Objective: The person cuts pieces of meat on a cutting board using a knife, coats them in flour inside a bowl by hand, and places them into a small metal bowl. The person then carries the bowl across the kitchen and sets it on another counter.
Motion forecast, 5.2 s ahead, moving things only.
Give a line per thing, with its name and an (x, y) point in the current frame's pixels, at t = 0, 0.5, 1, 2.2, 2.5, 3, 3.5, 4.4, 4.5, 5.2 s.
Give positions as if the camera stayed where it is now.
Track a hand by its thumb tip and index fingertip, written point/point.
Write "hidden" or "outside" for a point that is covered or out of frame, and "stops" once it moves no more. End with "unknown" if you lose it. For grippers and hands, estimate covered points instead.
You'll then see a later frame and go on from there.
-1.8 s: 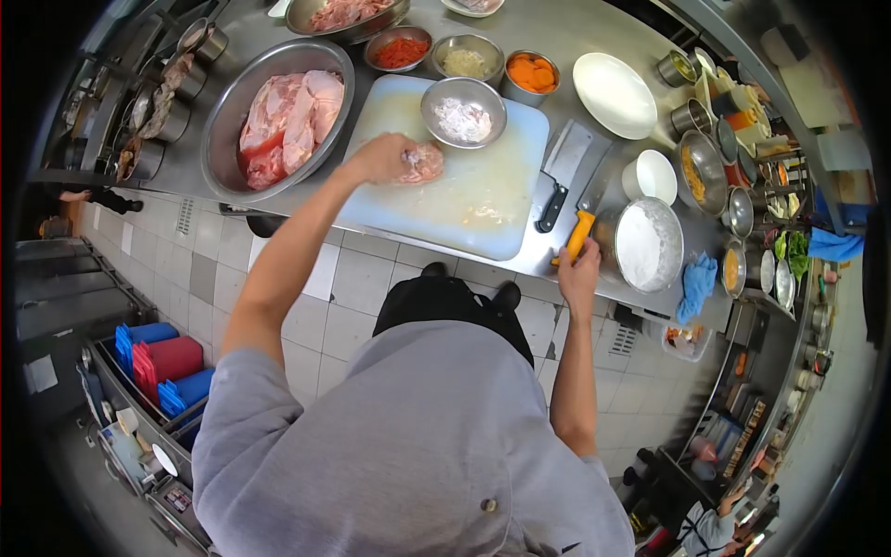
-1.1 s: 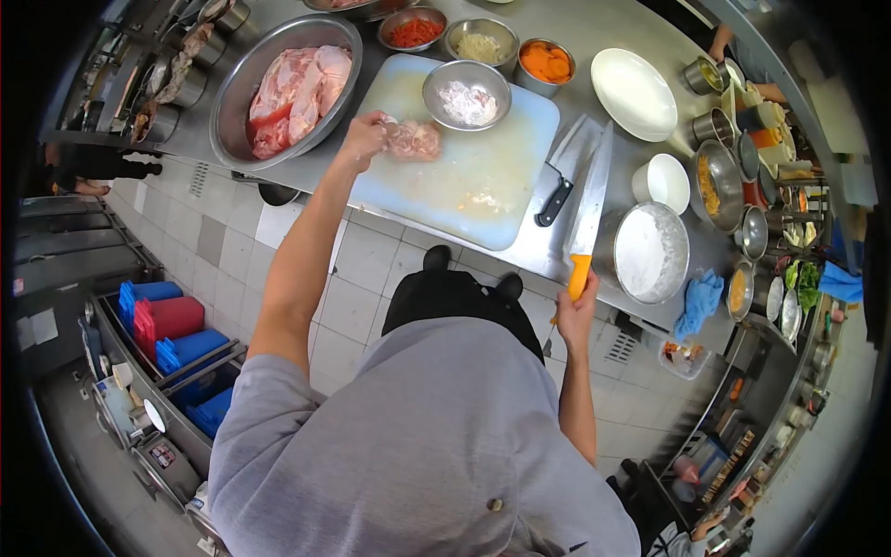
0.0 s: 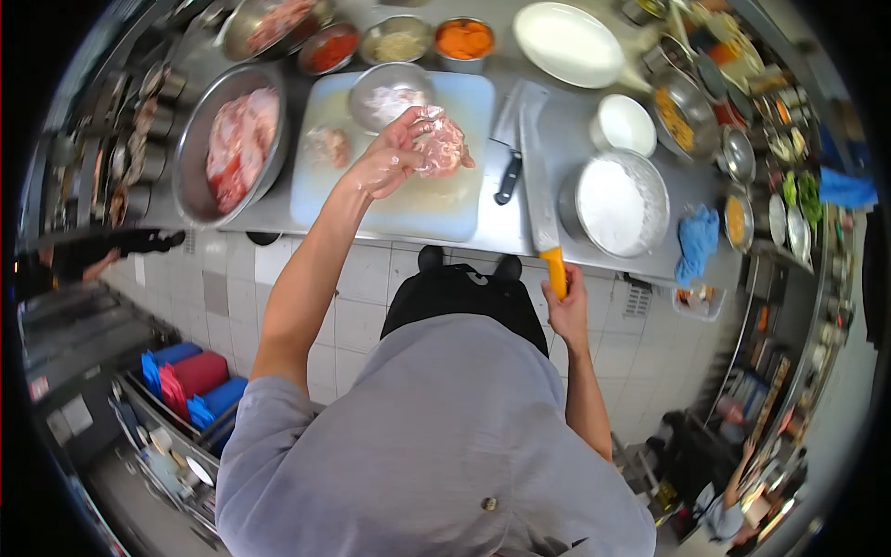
long knife with yellow handle: (542, 209) (550, 187) (547, 190) (542, 177) (542, 178) (540, 177) (539, 176) (539, 177) (538, 174) (538, 166)
piece of raw meat: (440, 145) (614, 227) (609, 201) (620, 212) (612, 208) (613, 203) (617, 203) hidden hidden hidden
piece of raw meat: (327, 146) (327, 146) (327, 146) (327, 146) (327, 146) (327, 146) (327, 146) (336, 151) (332, 146) (410, 187)
clear plastic wrap: (322, 145) (322, 145) (322, 145) (322, 145) (322, 145) (322, 145) (322, 145) (336, 149) (333, 141) (420, 169)
left hand: (426, 166)/(444, 113) (618, 218)/(636, 200) (615, 205)/(611, 191) (621, 213)/(629, 206) (619, 203)/(624, 191) (615, 202)/(617, 192) (631, 204)/(623, 188) (338, 133)/(328, 127) (341, 150)/(329, 146) (395, 202)/(402, 182)
right hand: (545, 282)/(556, 268) (550, 249)/(564, 233) (553, 252)/(566, 234) (551, 250)/(565, 232) (550, 251)/(564, 233) (547, 249)/(562, 229) (542, 247)/(557, 230) (538, 244)/(550, 229) (535, 240)/(549, 225) (416, 156)/(406, 153)

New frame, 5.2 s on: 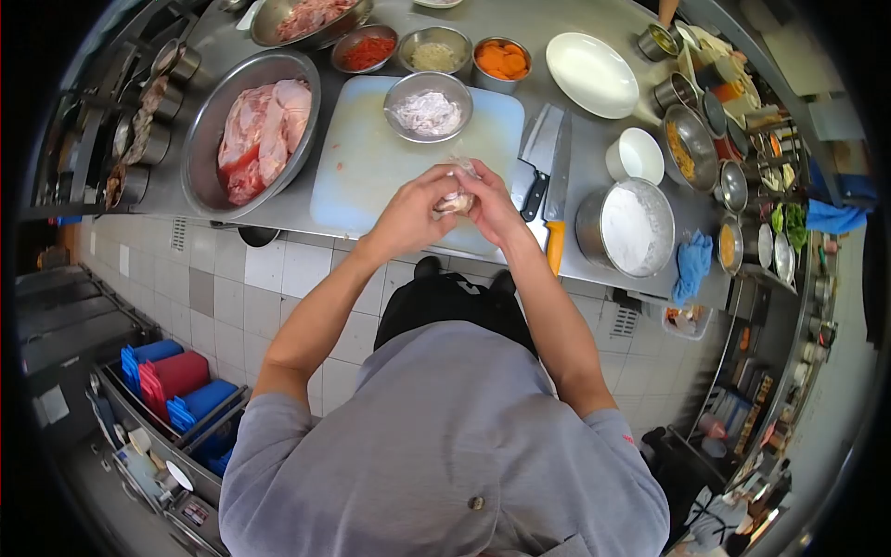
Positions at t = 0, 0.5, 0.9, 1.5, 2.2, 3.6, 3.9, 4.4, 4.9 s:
piece of raw meat: (454, 198) (472, 174) (465, 164) (495, 168) (428, 182) (537, 174) (602, 195) (611, 224) (643, 232)
clear plastic wrap: (461, 181) (544, 192) (750, 324) hidden hidden hidden hidden hidden hidden
left hand: (447, 211)/(456, 192) (463, 172)/(471, 156) (487, 170)/(491, 154) (509, 167)/(513, 148) (406, 167)/(410, 152) (546, 182)/(549, 142) (611, 195)/(618, 159) (626, 225)/(625, 202) (657, 238)/(668, 216)
right hand: (467, 168)/(453, 164) (580, 197)/(559, 175) (759, 340)/(757, 320) (659, 261)/(659, 241) (445, 176)/(448, 176) (562, 188)/(558, 176) (631, 209)/(628, 202) (706, 265)/(708, 259) (692, 285)/(700, 278)

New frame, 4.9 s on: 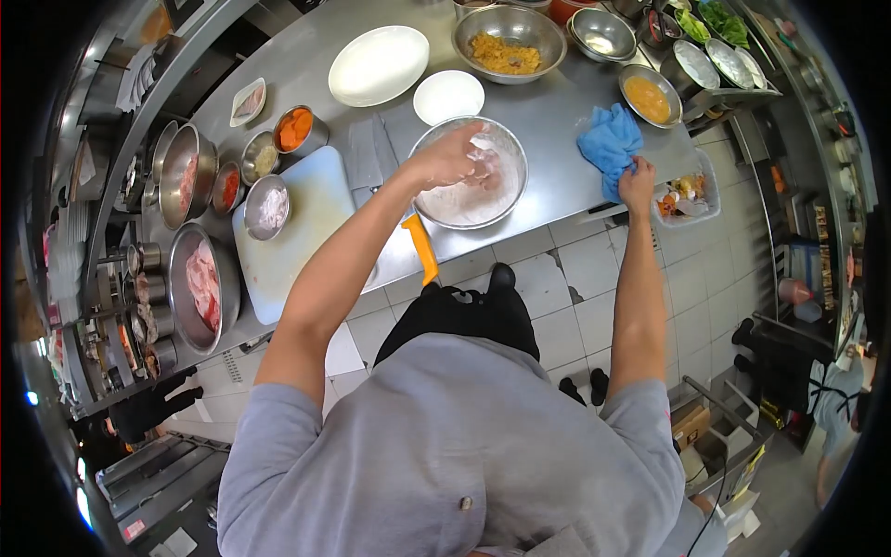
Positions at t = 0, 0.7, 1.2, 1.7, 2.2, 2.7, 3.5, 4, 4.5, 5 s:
piece of raw meat: (482, 168) (483, 169) (491, 180) (496, 172) (478, 182) (489, 162) (481, 167) (246, 170) (262, 216) hidden
blue cloth: (611, 145) (611, 146) (610, 145) (598, 142) stops
left hand: (478, 168)/(488, 133) (480, 172)/(474, 150) (487, 191)/(491, 166) (489, 179)/(496, 167) (477, 173)/(475, 159) (487, 160)/(486, 152) (482, 180)/(479, 154) (254, 183)/(245, 160) (243, 221)/(239, 208) (258, 240)/(241, 229)
right hand: (628, 169)/(634, 156) (629, 170)/(634, 155) (629, 171)/(632, 155) (608, 167)/(607, 150) (606, 167)/(607, 149) (605, 166)/(606, 149) (600, 168)/(610, 159) (584, 184)/(591, 177) (521, 208)/(523, 186) (467, 228)/(487, 218)

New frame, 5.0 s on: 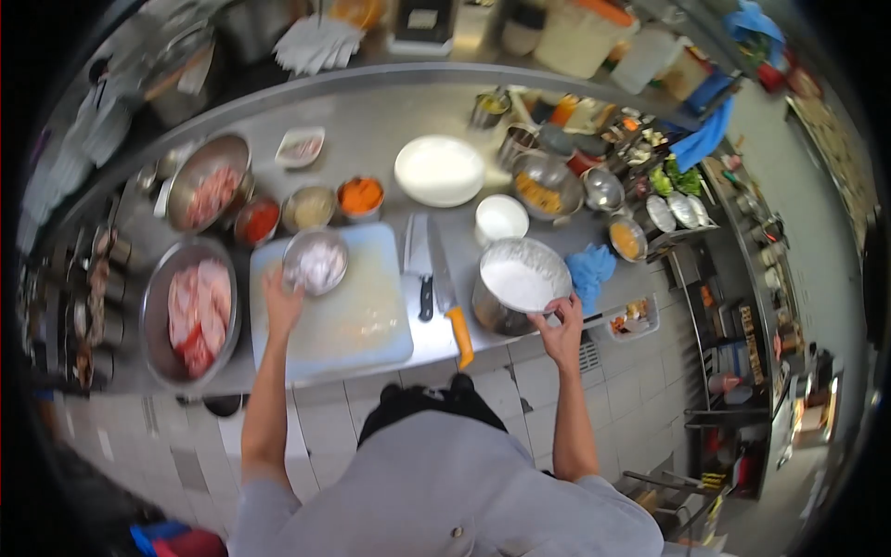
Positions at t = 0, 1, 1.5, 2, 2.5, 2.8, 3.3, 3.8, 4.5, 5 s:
small metal bowl of floured meat: (316, 262) (316, 262) (316, 262) (324, 258) (115, 327) (96, 432) (96, 467) (70, 421) hidden hidden
left hand: (299, 287)/(281, 269) (263, 380)/(250, 372) (266, 447)/(254, 442) (246, 520)/(237, 521) (192, 543)/(190, 543) (217, 552)/(219, 554) (193, 548)/(194, 547) (110, 510)/(110, 510) (85, 472)/(85, 472) unknown

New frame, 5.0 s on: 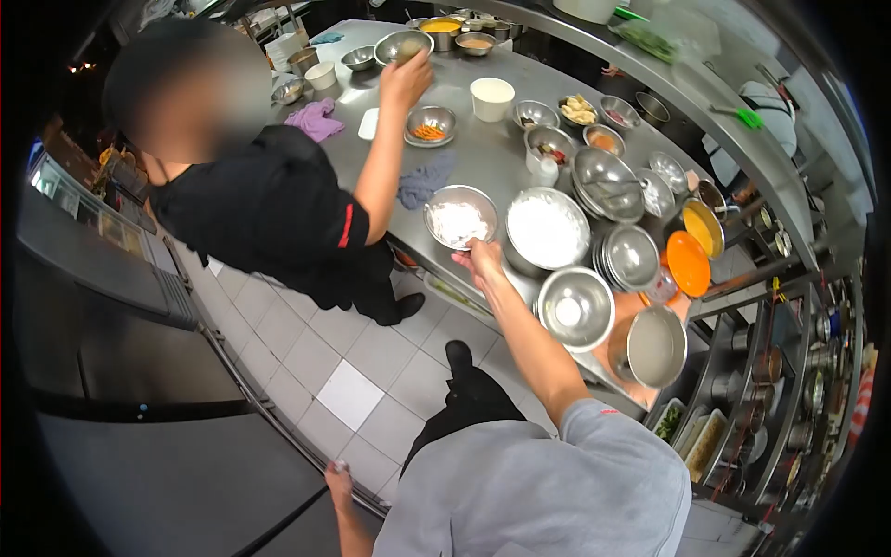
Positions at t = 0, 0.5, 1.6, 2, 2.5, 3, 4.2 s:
small metal bowl of floured meat: (461, 217) (497, 112) (595, 149) (588, 143) (588, 143) hidden hidden
left hand: (344, 464)/(342, 462) (344, 456)/(345, 454) (310, 393)/(313, 393) (303, 397)/(305, 395) (326, 407)/(328, 404) (457, 410)/(453, 410) (720, 530)/(720, 525)
right hand: (468, 239)/(470, 237) (510, 126)/(511, 125) (612, 158)/(614, 160) (613, 149)/(617, 154) (662, 290)/(667, 280) outside outside

